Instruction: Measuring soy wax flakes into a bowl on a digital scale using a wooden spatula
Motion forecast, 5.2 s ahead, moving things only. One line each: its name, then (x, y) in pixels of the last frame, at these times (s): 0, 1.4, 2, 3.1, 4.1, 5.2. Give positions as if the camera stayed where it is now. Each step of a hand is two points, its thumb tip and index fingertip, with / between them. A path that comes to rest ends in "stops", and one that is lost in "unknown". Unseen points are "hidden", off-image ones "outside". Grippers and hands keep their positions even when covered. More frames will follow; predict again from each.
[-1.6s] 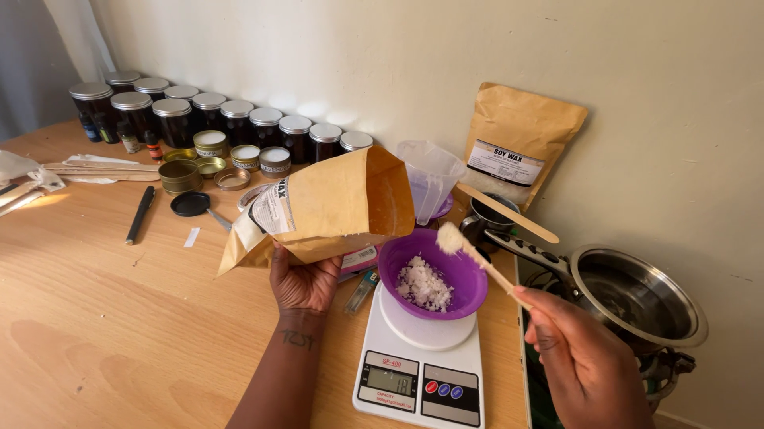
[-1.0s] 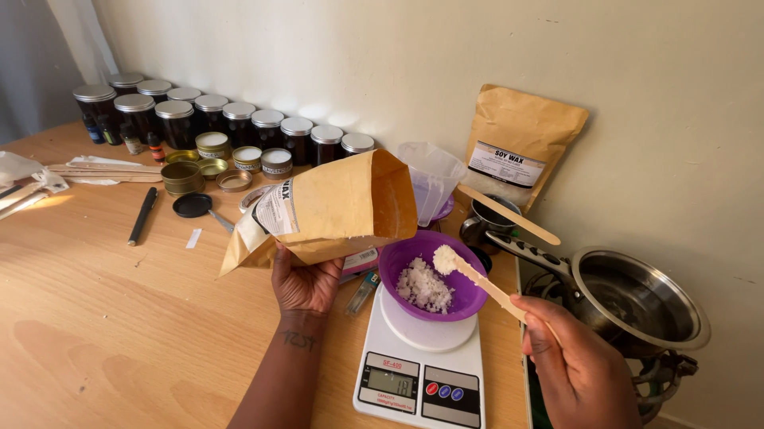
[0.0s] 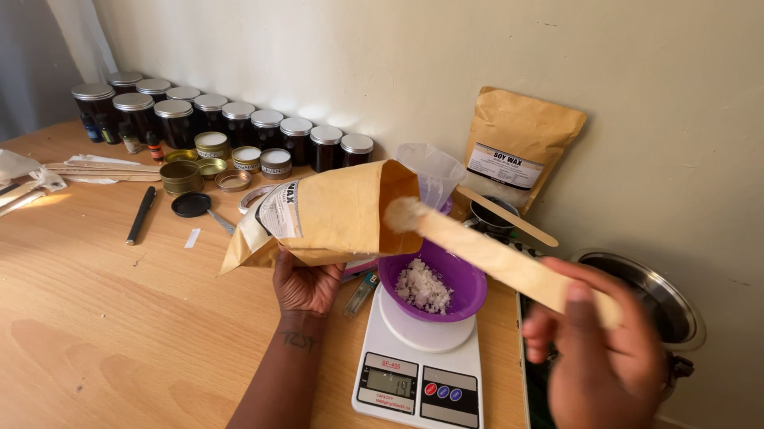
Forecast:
flat wooden spatula: (504, 262) (492, 299) (524, 280) (509, 295) (559, 289) (427, 250)
right hand: (578, 286)/(557, 264) (528, 313)/(508, 297) (570, 320)/(556, 292) (554, 309)/(529, 295) (636, 328)/(617, 309) (481, 260)/(462, 246)

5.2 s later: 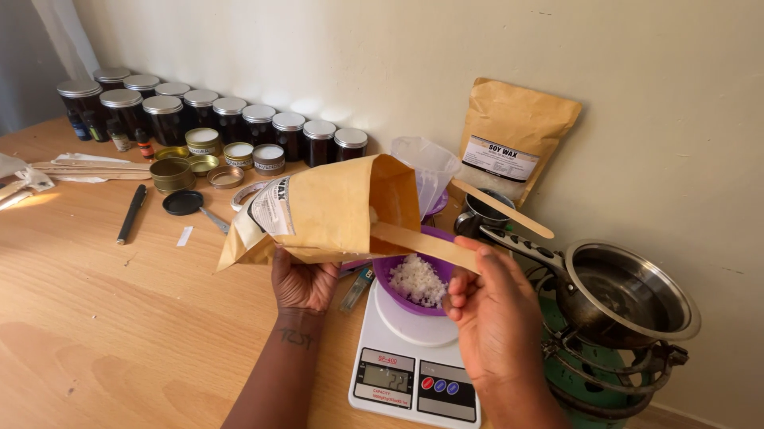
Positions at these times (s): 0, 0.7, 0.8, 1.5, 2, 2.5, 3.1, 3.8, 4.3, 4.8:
open kraft paper soy wax bag: (326, 214) (319, 215) (317, 216) (306, 200) (333, 198) (338, 208) (327, 205) (329, 202) (324, 201) (328, 207)
flat wooden spatula: (425, 244) (415, 259) (417, 261) (522, 259) (520, 295) (496, 293) (480, 288) (411, 221) (549, 238) (518, 282)
left hand: (282, 244)/(293, 216) (278, 242)/(291, 211) (276, 243)/(292, 210) (264, 241)/(278, 212) (287, 239)/(312, 208) (287, 243)/(316, 206) (279, 245)/(302, 207) (280, 240)/(299, 213) (279, 241)/(298, 214) (282, 240)/(308, 209)
right hand: (479, 253)/(460, 239) (454, 284)/(429, 255) (458, 286)/(432, 258) (602, 278)/(571, 260) (574, 290)/(544, 284) (545, 291)/(520, 284) (545, 297)/(522, 288) (482, 268)/(453, 237) (630, 258)/(601, 248) (576, 283)/(548, 274)

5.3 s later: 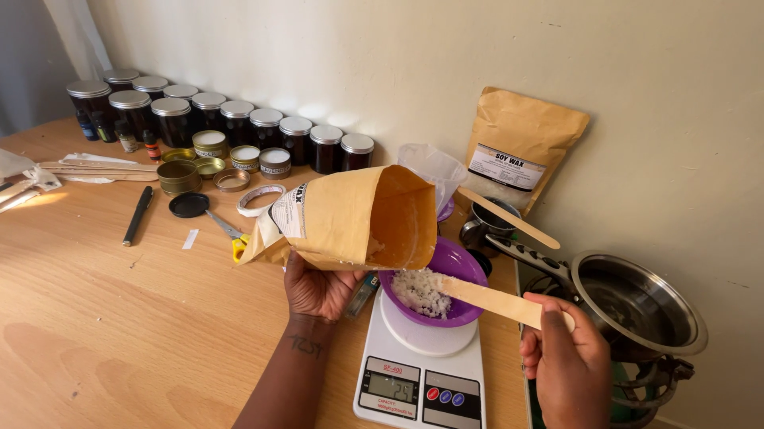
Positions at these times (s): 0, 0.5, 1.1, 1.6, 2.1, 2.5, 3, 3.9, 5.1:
flat wooden spatula: (499, 303) (479, 301) (531, 281) (550, 265) (446, 252) (506, 242) (518, 297) (487, 297) (485, 295)
left hand: (296, 247)/(324, 212) (296, 247)/(324, 211) (288, 249)/(311, 216) (288, 247)/(303, 220) (289, 244)/(306, 219) (290, 243)/(307, 219) (292, 247)/(315, 215) (304, 245)/(326, 217) (296, 249)/(321, 215)
right hand: (550, 306)/(524, 299) (539, 312)/(515, 301) (609, 304)/(580, 288) (631, 286)/(600, 272) (531, 279)/(501, 251) (593, 263)/(560, 246) (575, 293)/(544, 287) (550, 306)/(525, 296) (547, 306)/(524, 297)

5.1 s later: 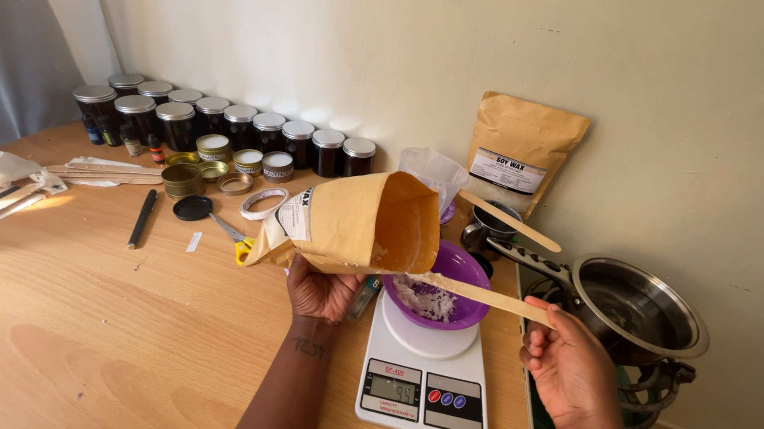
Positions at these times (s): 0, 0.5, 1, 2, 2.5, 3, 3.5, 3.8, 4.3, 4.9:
open kraft paper soy wax bag: (347, 224) (342, 217) (342, 217) (342, 219) (350, 225) (343, 222) (339, 215) (336, 213) (343, 218) (341, 231)
flat wooden spatula: (487, 297) (532, 279) (553, 251) (522, 284) (487, 296) (494, 293) (533, 252) (526, 267) (515, 250) (389, 258)
right hand: (549, 308)/(526, 299) (609, 298)/(580, 284) (648, 273)/(615, 261) (582, 286)/(557, 277) (538, 293)/(512, 290) (561, 303)/(535, 297) (626, 275)/(595, 262) (612, 287)/(584, 274) (603, 265)/(573, 254) (415, 288)/(436, 217)

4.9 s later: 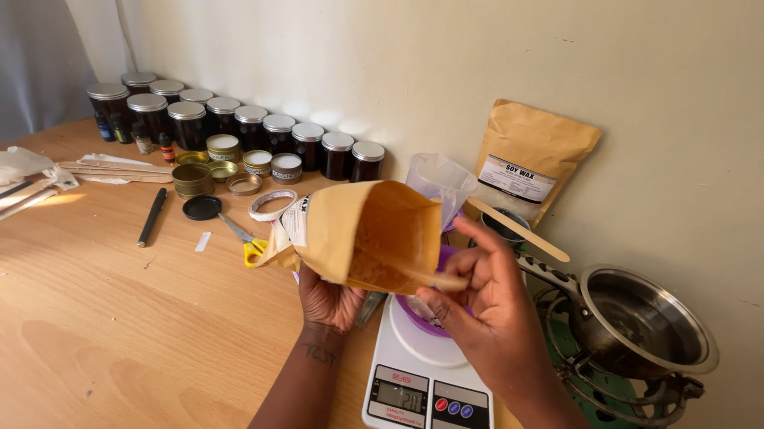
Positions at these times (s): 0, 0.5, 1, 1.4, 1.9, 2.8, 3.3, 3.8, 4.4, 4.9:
open kraft paper soy wax bag: (353, 236) (344, 265) (318, 236) (391, 117) (367, 134) (359, 146) (355, 145) (348, 145) stops
flat wooden spatula: (412, 269) (349, 332) (280, 279) (417, 19) (368, 52) (340, 71) (334, 69) (329, 63) stops
white digital kitchen scale: (432, 373) (432, 373) (432, 373) (432, 373) (432, 373) (432, 373) (432, 373) (432, 373) (436, 378) (408, 385)
purple bowl with wax flakes: (444, 293) (444, 293) (444, 293) (444, 293) (444, 293) (444, 293) (444, 293) (444, 293) (448, 298) (430, 304)
left hand: (307, 250)/(336, 221) (306, 245)/(346, 223) (314, 240)/(368, 233) (301, 250)/(356, 225) (310, 247)/(343, 227) (316, 247)/(348, 228) (316, 247)/(347, 229) (353, 256)/(352, 255) (353, 260)/(395, 259) (334, 260)/(393, 265)
right hand: (431, 297)/(454, 227) (379, 252)/(368, 179) (374, 219)/(365, 224) (424, 132)/(420, 132) (391, 124)/(392, 130) (395, 147)/(391, 140) (378, 150)/(392, 146) (420, 232)/(422, 229) (507, 344)/(502, 328) (476, 355)/(478, 335)

